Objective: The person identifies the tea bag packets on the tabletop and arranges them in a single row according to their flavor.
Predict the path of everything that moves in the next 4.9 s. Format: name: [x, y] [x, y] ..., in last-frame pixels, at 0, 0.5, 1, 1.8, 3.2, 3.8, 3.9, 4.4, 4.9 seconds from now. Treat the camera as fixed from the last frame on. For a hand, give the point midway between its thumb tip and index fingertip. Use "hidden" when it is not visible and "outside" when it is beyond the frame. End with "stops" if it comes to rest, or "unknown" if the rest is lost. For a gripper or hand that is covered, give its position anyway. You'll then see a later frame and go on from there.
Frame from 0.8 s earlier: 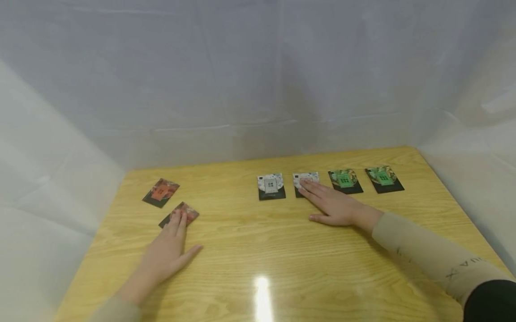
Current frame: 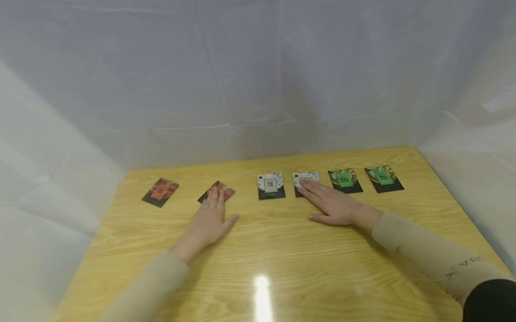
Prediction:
red and black tea bag packet: [216, 195] [226, 193] [228, 193] [232, 191] stops
left hand: [224, 201] [233, 195] [228, 203] [241, 197] [231, 191] [194, 191] [190, 191] [174, 194] [168, 194]

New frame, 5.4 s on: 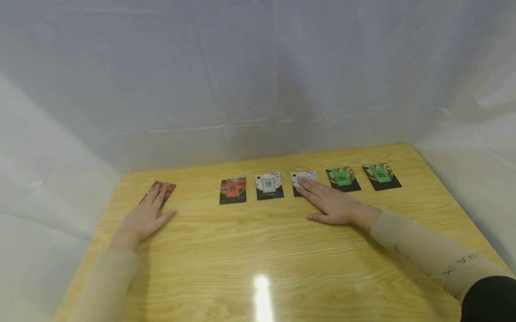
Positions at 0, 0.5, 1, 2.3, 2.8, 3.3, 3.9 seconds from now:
red and black tea bag packet: [158, 195] [165, 195] [172, 196] [194, 194] stops
left hand: [167, 197] [174, 197] [182, 197] [206, 191] [207, 191] unknown

